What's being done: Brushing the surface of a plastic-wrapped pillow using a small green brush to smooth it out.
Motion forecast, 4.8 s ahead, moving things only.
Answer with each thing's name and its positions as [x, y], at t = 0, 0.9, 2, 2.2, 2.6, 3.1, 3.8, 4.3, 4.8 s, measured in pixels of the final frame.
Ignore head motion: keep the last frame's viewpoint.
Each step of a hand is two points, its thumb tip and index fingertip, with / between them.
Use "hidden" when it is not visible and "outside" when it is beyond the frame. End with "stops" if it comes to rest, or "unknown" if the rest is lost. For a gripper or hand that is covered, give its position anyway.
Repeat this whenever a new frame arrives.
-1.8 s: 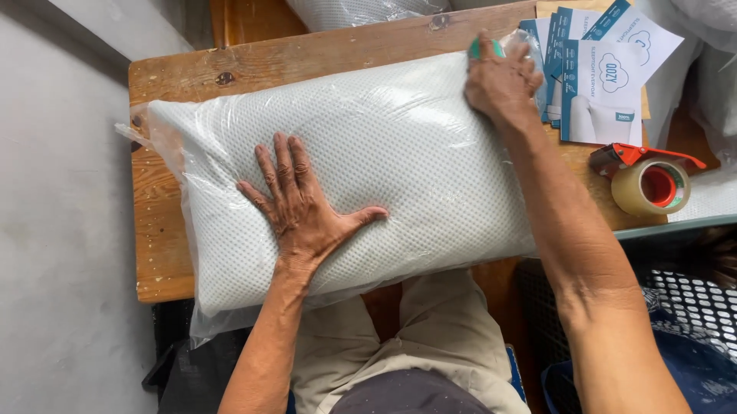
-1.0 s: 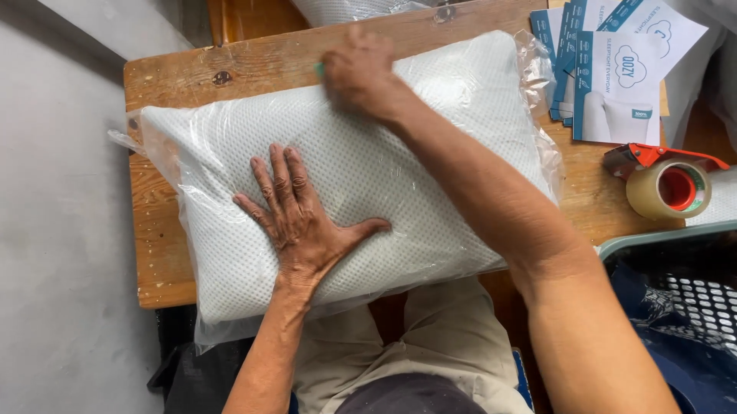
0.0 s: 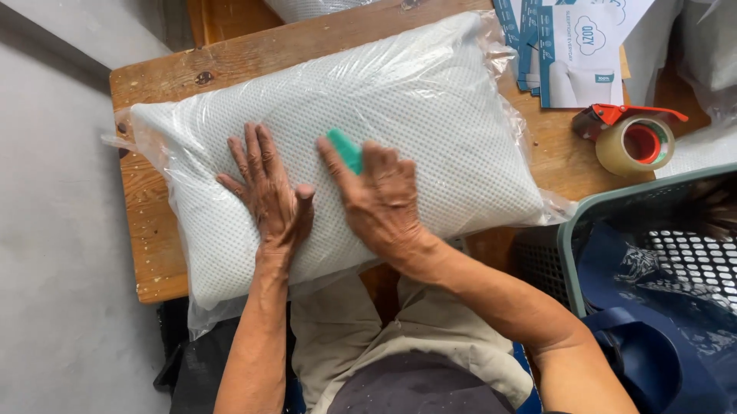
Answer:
white pillow in clear plastic wrap: [336, 164] [347, 163] [345, 161] [332, 163] [345, 161] [336, 162] [345, 152] [341, 150] [334, 159]
small green brush: [347, 152] [339, 215] [395, 205] [525, 161] [405, 243] [520, 184] [524, 153] [462, 15] [568, 249]
left hand: [315, 196]/[261, 128] [303, 161]/[282, 114] [336, 159]/[291, 109] [342, 159]/[295, 108] [339, 147]/[294, 103] [341, 150]/[297, 105] [340, 157]/[293, 105] [345, 159]/[294, 109] [331, 161]/[274, 106]
right hand: [353, 176]/[319, 143] [341, 235]/[315, 209] [396, 213]/[383, 194] [510, 169]/[539, 137] [400, 247]/[431, 225] [501, 190]/[551, 171] [525, 161]/[529, 136] [468, 15]/[478, 18] [572, 256]/[563, 237]

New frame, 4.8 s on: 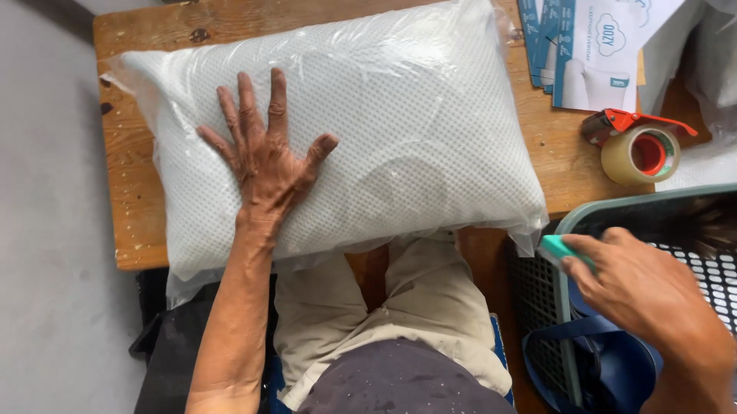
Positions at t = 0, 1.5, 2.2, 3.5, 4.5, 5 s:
small green brush: [564, 253] [165, 156] [291, 124] [168, 207] [256, 208] [122, 267]
left hand: [333, 139]/[276, 73] [175, 153]/[167, 134] [293, 148]/[282, 104] [178, 217]/[147, 203] [281, 222]/[244, 207] [133, 274]/[89, 277]
right hand: [568, 261]/[560, 240] [396, 60]/[384, 41] [409, 53]/[389, 43] [403, 58]/[387, 46] [405, 50]/[388, 42] [403, 51]/[389, 43]

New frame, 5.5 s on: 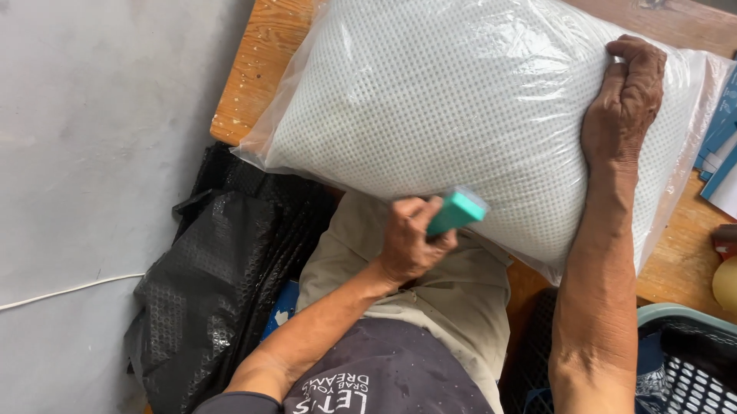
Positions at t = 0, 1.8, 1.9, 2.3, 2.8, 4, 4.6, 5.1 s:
white pillow in clear plastic wrap: [478, 121] [493, 116] [495, 113] [495, 115] [500, 117] [494, 132] [487, 122] [492, 120]
small green brush: [454, 214] hidden [621, 16] hidden hidden outside [263, 21] [295, 89]
right hand: [621, 64]/[610, 50] [631, 81]/[658, 43] [624, 66]/[657, 43] [623, 82]/[641, 44] [625, 79]/[642, 44] [625, 79]/[622, 55] stops

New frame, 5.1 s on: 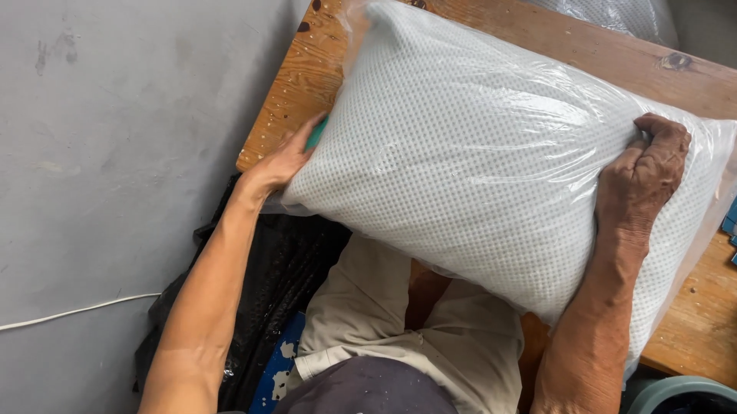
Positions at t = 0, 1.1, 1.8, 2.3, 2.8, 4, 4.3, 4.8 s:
small green brush: [317, 133] [306, 177] [338, 116] [373, 46] [395, 29] [300, 145] [260, 214] [508, 172]
left hand: [328, 137]/[322, 110] [316, 204]/[291, 177] [337, 130]/[339, 98] [369, 68]/[371, 37] [398, 32]/[398, 11] [297, 168]/[285, 133] [269, 228]/[246, 201] [512, 205]/[497, 129]
right hand: [644, 147]/[639, 123] [652, 147]/[637, 124] [639, 139]/[634, 120] [643, 138]/[634, 122] [642, 136]/[632, 120] [649, 141]/[638, 121] [653, 136]/[653, 121] [506, 187]/[504, 125]

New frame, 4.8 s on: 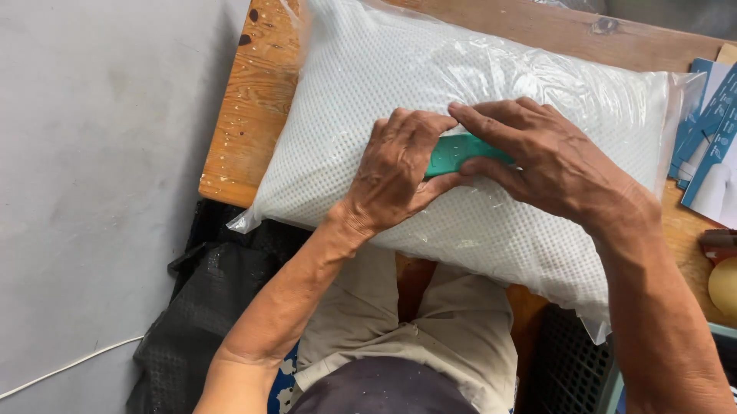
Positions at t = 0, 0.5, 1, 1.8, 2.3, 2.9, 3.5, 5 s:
white pillow in clear plastic wrap: [461, 159] [446, 147] [452, 153] [473, 160] [489, 161] [479, 166] [478, 156] [485, 156]
small green brush: [464, 155] [431, 4] [574, 56] [675, 111] [679, 187] [697, 190] stops
left hand: [474, 186]/[448, 115] [480, 232]/[410, 115] [475, 231]/[416, 121] [484, 228]/[428, 118] [482, 227]/[442, 112] [484, 198]/[468, 122] [486, 175]/[467, 108] [484, 147]/[465, 86]
right hand: [465, 171]/[453, 110] [434, 9]/outside [580, 61]/[579, 77] [674, 114]/[695, 96] [699, 154]/[727, 137] [483, 175]/[524, 125] [491, 157]/[526, 112] [488, 164]/[527, 118]

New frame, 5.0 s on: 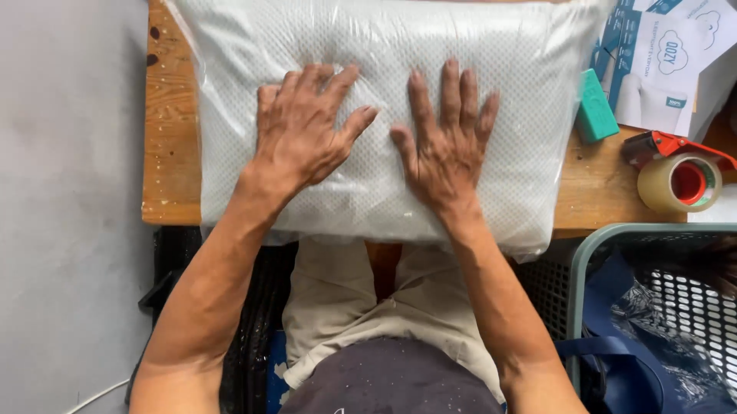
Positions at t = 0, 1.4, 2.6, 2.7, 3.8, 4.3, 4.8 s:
left hand: [376, 110]/[346, 56] [340, 59]/[316, 3] [279, 131]/[215, 78] [278, 122]/[216, 72] [379, 57]/outside [364, 103]/[332, 36] [367, 103]/[337, 51]
right hand: [392, 126]/[415, 74] [419, 63]/[442, 9] [491, 137]/[559, 92] [490, 130]/[560, 88] [401, 68]/[428, 21] [392, 95]/[424, 46] [396, 96]/[421, 48]

